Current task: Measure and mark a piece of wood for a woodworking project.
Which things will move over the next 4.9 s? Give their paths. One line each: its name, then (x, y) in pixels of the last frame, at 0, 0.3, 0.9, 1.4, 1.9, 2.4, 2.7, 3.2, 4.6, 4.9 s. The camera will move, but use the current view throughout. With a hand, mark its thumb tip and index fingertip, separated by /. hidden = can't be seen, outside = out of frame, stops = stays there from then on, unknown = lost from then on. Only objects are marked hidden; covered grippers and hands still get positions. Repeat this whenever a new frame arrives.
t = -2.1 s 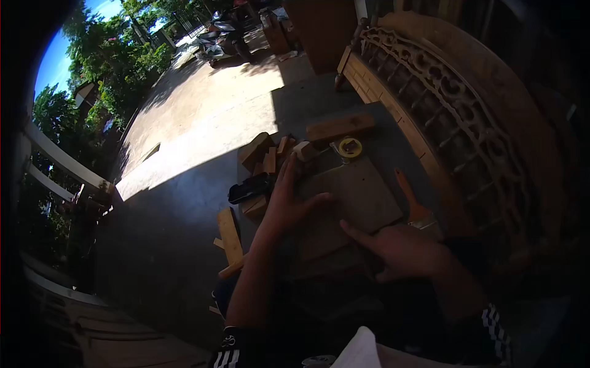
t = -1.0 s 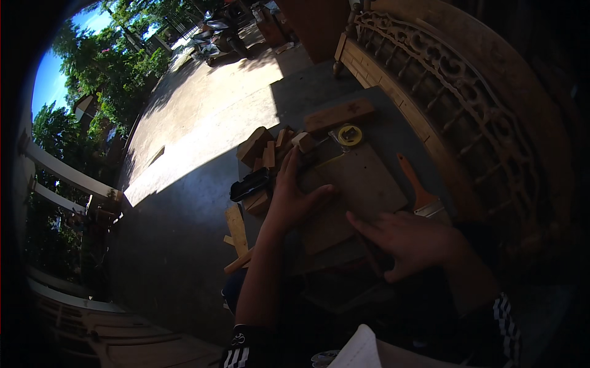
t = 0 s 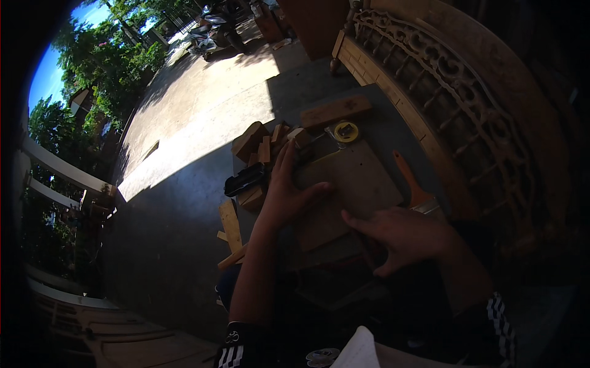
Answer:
dark metal file with handle: (339, 202) (340, 204) (339, 202) (339, 203) (340, 201) (341, 201) (332, 185) (340, 184) (334, 177) (338, 176)
long narrow wooden strip: hidden (237, 254) (236, 254) (237, 254) (238, 254) (245, 249) (257, 242) (285, 228) (292, 241) (291, 240)
right hand: (379, 274)/(345, 213) (380, 278)/(346, 216) (378, 278)/(344, 213) (377, 279)/(343, 213) (379, 276)/(344, 212) (366, 263)/(349, 213) (371, 228)/(350, 195) (370, 215)/(353, 191) (369, 200)/(348, 178) (377, 201)/(362, 180)

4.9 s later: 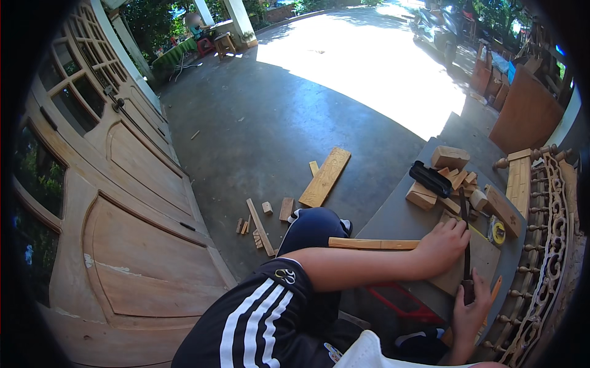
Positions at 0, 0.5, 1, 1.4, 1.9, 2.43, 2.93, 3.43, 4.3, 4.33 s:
dark metal file with handle: (467, 248) (469, 252) (469, 257) (469, 259) (468, 256) (467, 262) (465, 263) (463, 246) (466, 251) (467, 250)
right hand: (464, 290)/(475, 268) (470, 293)/(474, 282) (470, 300)/(475, 289) (467, 294)/(477, 264) (467, 293)/(475, 265) (466, 298)/(473, 271) (458, 303)/(470, 276) (450, 288)/(462, 258) (458, 293)/(468, 265) (458, 292)/(468, 265)

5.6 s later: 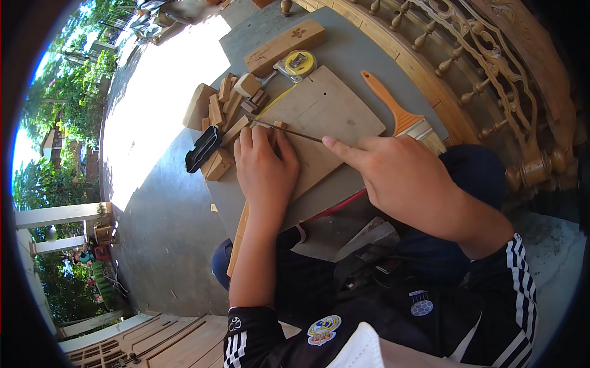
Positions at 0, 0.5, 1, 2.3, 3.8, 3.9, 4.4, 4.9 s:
dark metal file with handle: (307, 137) (284, 128) (312, 137) (291, 131) (298, 113) (298, 112) (301, 117) (296, 117)
long narrow wooden strip: (243, 219) (243, 217) (240, 225) (239, 232) (273, 115) (276, 113) (280, 112) hidden
left hand: (279, 136)/(271, 141) (278, 134)/(270, 139) (275, 135)/(268, 139) (276, 135)/(269, 137) (262, 119)/(251, 114) (266, 118)/(255, 111) (280, 118)/(266, 105) (279, 118)/(257, 108)
right hand: (371, 170)/(334, 142) (325, 153)/(307, 132) (379, 169)/(340, 142) (335, 162)/(314, 135) (350, 145)/(314, 116) (349, 144)/(314, 114) (351, 150)/(312, 119) (346, 147)/(310, 116)

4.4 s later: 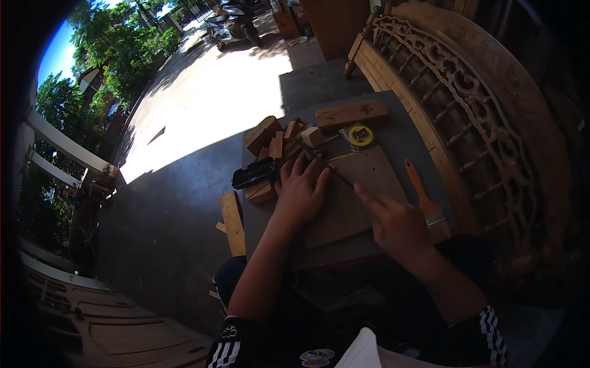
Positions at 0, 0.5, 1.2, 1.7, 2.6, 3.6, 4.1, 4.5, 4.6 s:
long narrow wooden strip: (326, 169) hidden hidden (321, 175) (321, 174) (320, 176) (323, 176) (324, 179) (318, 184)
left hand: (326, 175)/(316, 158) (325, 174)/(306, 157) (326, 175)/(317, 165) (325, 178)/(321, 169) (327, 178)/(319, 169) (326, 179)/(315, 172) (328, 187)/(321, 181) (326, 187)/(317, 179) (325, 183)/(318, 175)

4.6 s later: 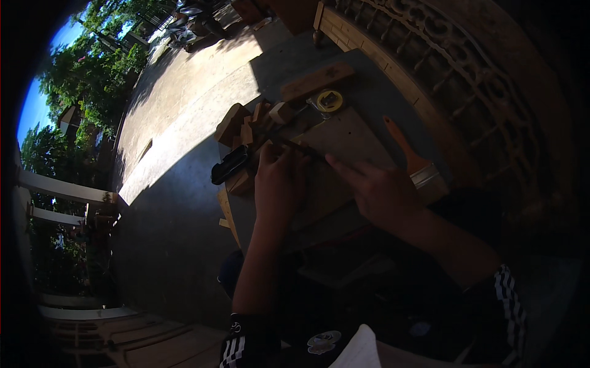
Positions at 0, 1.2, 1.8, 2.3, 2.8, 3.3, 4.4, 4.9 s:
long narrow wooden strip: (298, 161) (240, 242) (239, 249) (240, 250) (229, 259) (237, 253) (247, 247) (249, 236)
left hand: (305, 160)/(295, 152) (304, 159)/(289, 157) (305, 159)/(293, 157) (306, 158)/(294, 157) (300, 163)/(286, 167) (303, 166)/(289, 170) (306, 164)/(292, 169) (307, 159)/(288, 153)

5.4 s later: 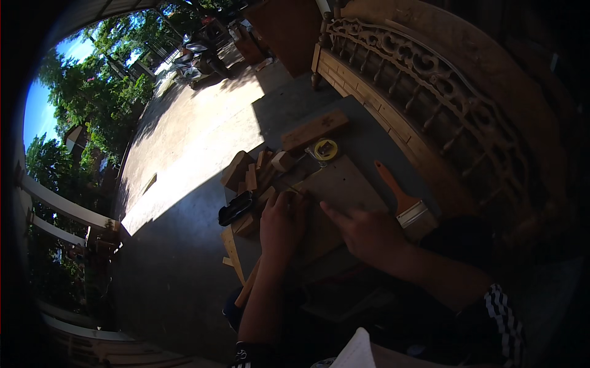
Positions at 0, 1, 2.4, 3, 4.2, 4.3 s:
dark metal file with handle: (312, 200) (311, 203) (312, 200) (312, 201) (334, 190) (333, 191)
long narrow wooden strip: (253, 276) (244, 295) (244, 292) (258, 274) (295, 244) (294, 245)
left hand: (304, 200)/(294, 197) (306, 201)/(292, 199) (311, 211)/(299, 198) (316, 209)/(303, 191) (332, 194)/(312, 184) (332, 195)/(313, 184)
right hand: (345, 229)/(323, 202) (345, 228)/(321, 205) (345, 230)/(323, 204) (348, 229)/(325, 204) (373, 208)/(345, 190) (376, 209)/(348, 191)

